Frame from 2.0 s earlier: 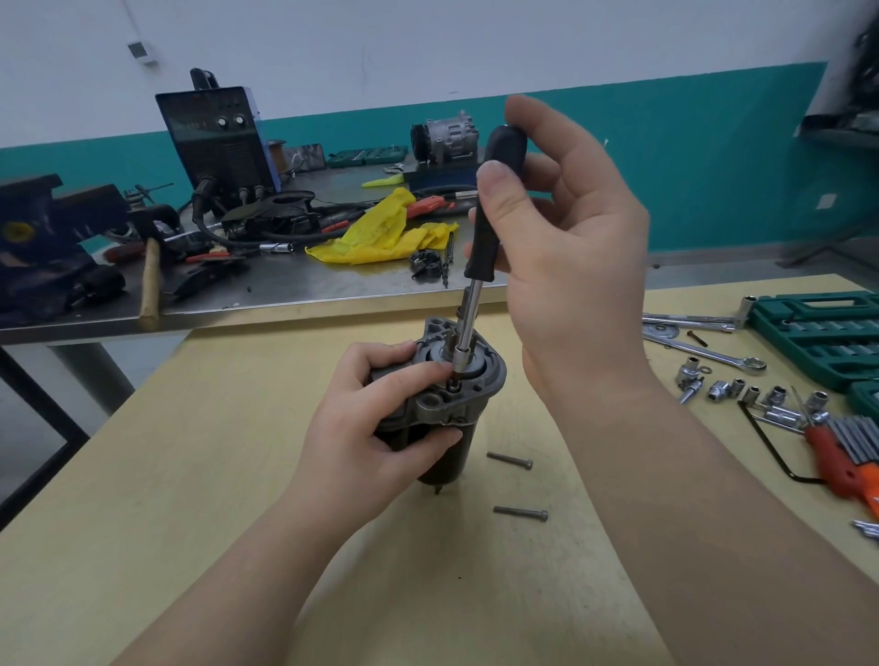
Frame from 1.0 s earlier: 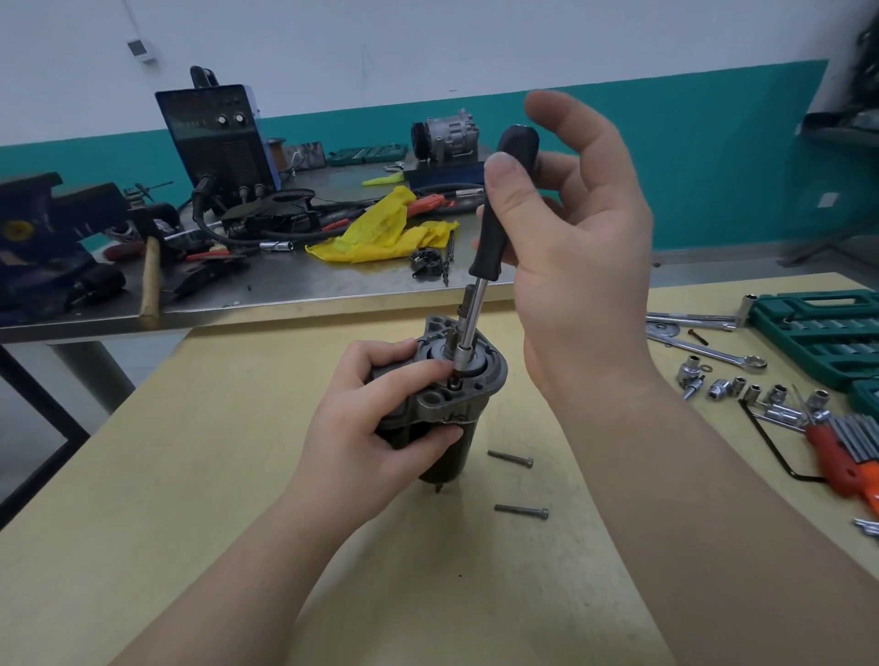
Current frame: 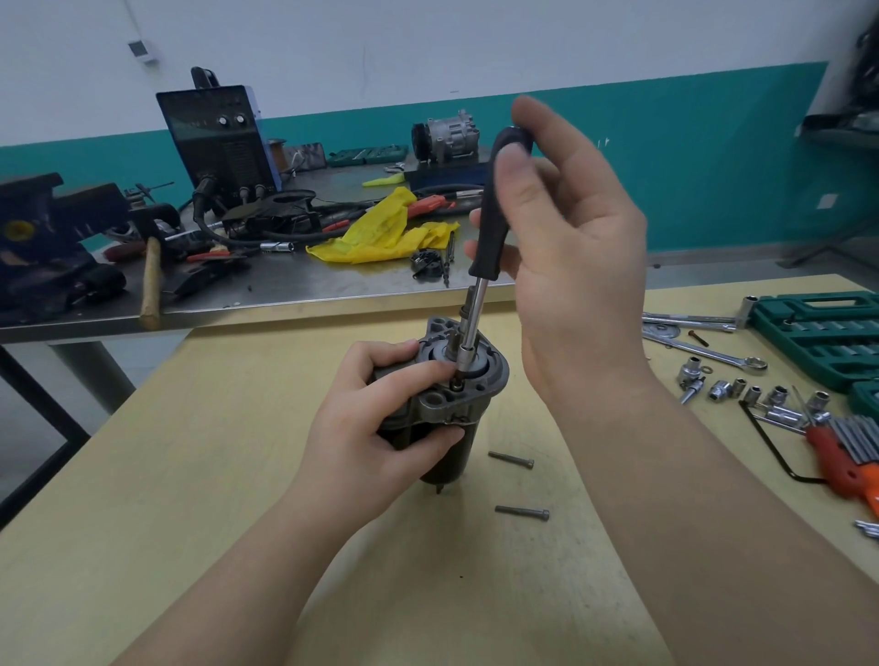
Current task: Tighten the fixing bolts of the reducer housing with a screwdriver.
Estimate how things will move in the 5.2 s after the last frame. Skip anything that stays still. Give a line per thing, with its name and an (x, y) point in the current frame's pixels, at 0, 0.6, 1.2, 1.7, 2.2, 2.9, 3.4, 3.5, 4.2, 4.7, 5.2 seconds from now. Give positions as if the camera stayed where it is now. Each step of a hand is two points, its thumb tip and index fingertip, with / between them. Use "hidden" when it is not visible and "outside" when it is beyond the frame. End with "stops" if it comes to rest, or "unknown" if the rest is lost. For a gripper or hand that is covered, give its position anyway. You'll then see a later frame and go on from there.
right hand: (506, 165)/(505, 124) (532, 176)/(508, 131) (503, 170)/(509, 122) (496, 174)/(514, 127) (499, 171)/(512, 128) (529, 171)/(507, 135) (519, 172)/(506, 133) (500, 172)/(509, 125) (525, 175)/(504, 132) stops

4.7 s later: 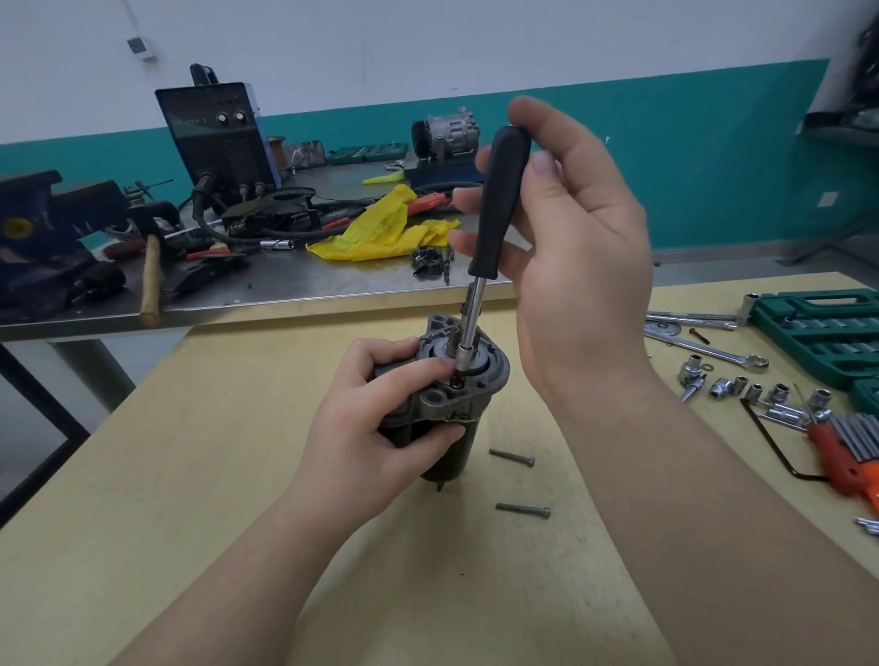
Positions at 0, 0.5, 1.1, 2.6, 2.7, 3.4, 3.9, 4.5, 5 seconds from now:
right hand: (533, 172)/(506, 130) (528, 174)/(507, 125) (495, 172)/(502, 120) (488, 182)/(513, 130) (508, 168)/(505, 132) (497, 165)/(515, 117) (487, 174)/(507, 128) (518, 173)/(503, 134) (498, 178)/(511, 126)

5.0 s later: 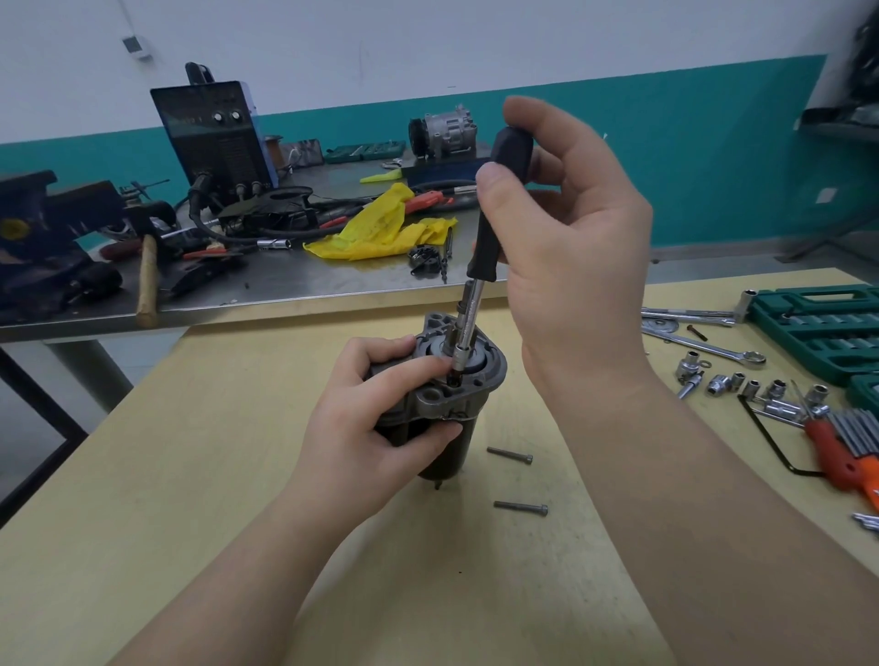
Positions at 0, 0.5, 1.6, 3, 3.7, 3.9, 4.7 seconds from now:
right hand: (492, 175)/(505, 123) (480, 178)/(504, 121) (523, 164)/(499, 130) (515, 172)/(506, 121) (487, 163)/(498, 119) (520, 165)/(495, 125) (507, 164)/(489, 129)

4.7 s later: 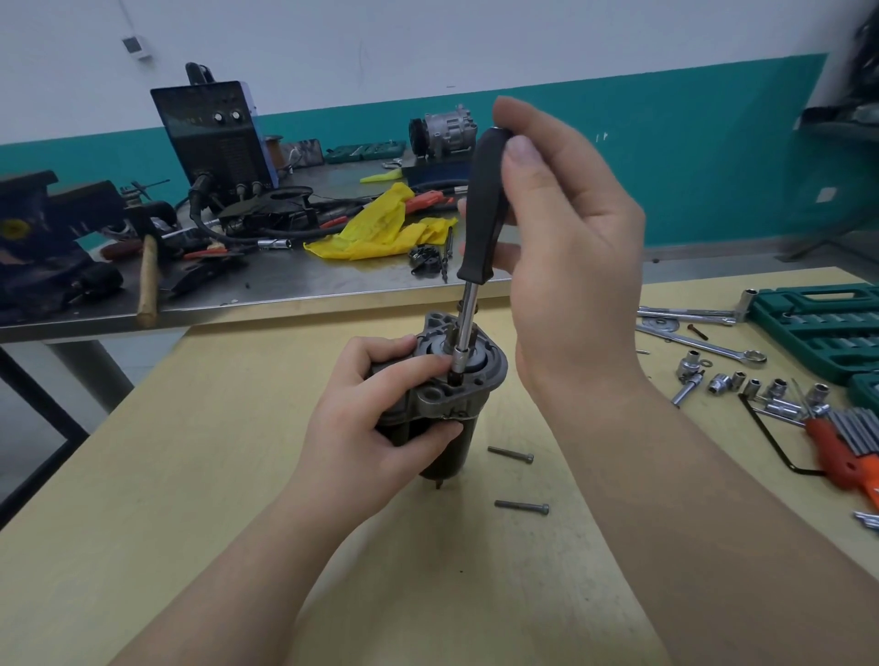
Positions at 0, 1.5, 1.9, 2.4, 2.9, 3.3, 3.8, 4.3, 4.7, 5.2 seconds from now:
right hand: (508, 163)/(489, 128) (499, 170)/(494, 123) (512, 168)/(497, 129) (492, 165)/(499, 123) (492, 164)/(501, 122) (497, 166)/(496, 127) (485, 166)/(500, 125) stops

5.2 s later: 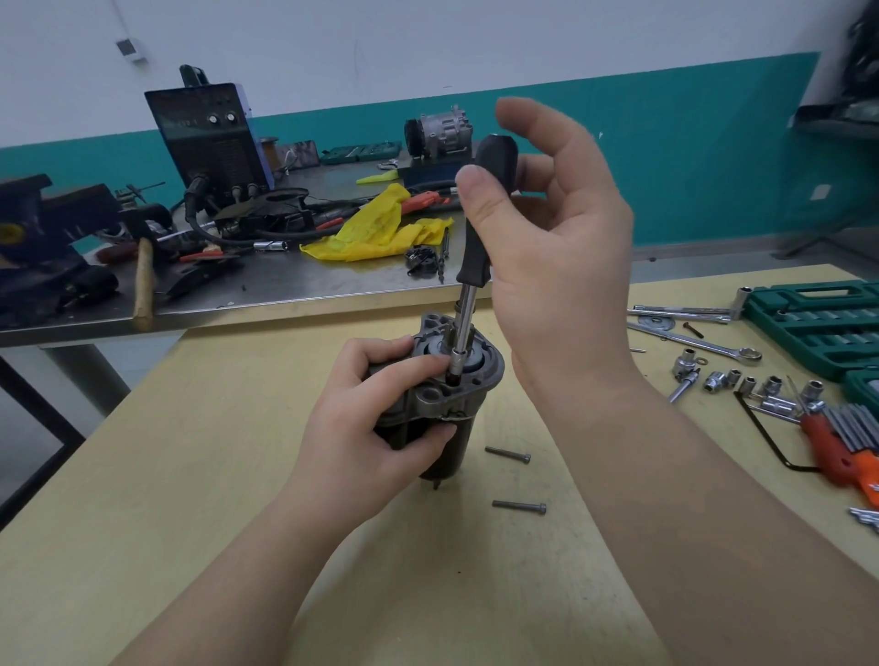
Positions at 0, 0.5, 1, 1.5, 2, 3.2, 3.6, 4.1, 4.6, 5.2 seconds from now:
black-handled screwdriver: (477, 261) (476, 261) (475, 262) (471, 263) (478, 262) (464, 261) (469, 264) (466, 264) (458, 264) (468, 267)
right hand: (473, 171)/(493, 120) (476, 170)/(485, 128) (481, 170)/(484, 133) (486, 169)/(480, 132) (478, 168)/(484, 121) (493, 175)/(473, 127) (459, 174)/(473, 130) (467, 181)/(464, 146) (486, 176)/(455, 139) (457, 187)/(466, 177)

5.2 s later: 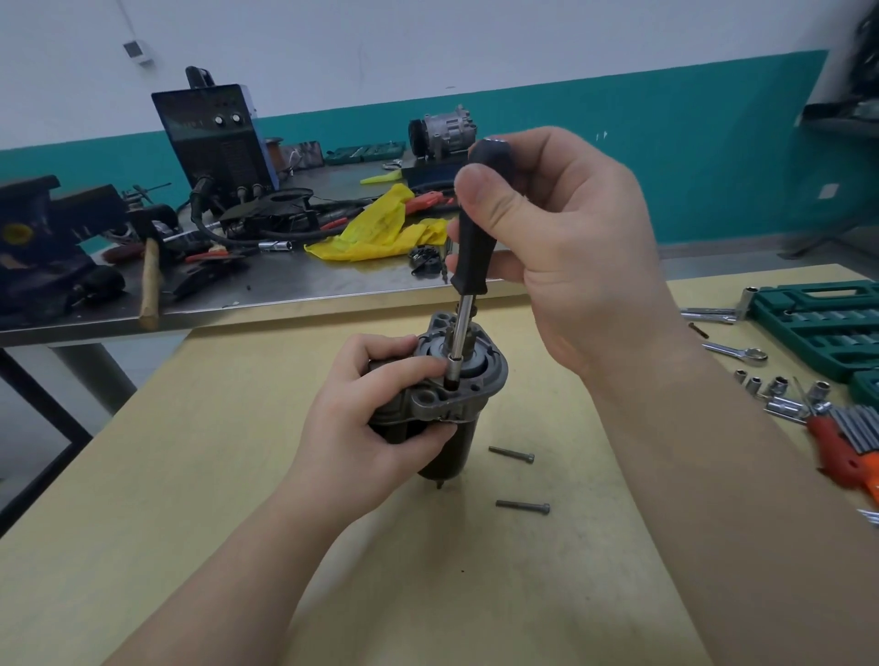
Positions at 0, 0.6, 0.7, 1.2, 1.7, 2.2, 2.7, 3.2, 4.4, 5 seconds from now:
black-handled screwdriver: (472, 266) (484, 264) (478, 264) (488, 269) (504, 265) (494, 260) (591, 289) (566, 429) hidden (578, 465)
starter motor with gray reducer housing: (439, 397) (441, 396) (440, 397) (441, 396) (444, 396) (442, 395) (442, 395) (440, 393) (398, 393) (388, 390)
left hand: (447, 428)/(444, 366) (448, 428)/(448, 363) (447, 427)/(446, 362) (450, 424)/(448, 361) (458, 417)/(458, 359) (457, 417)/(453, 356) (450, 424)/(448, 363) (439, 434)/(440, 367) (424, 430)/(369, 348) (415, 427)/(354, 349)
right hand: (461, 187)/(471, 177) (481, 176)/(477, 161) (486, 179)/(467, 152) (479, 222)/(500, 199) (486, 193)/(517, 193) (483, 183)/(495, 166) (557, 187)/(562, 149) (542, 393)/(535, 376) (433, 350)/(427, 339) (425, 350)/(423, 340)

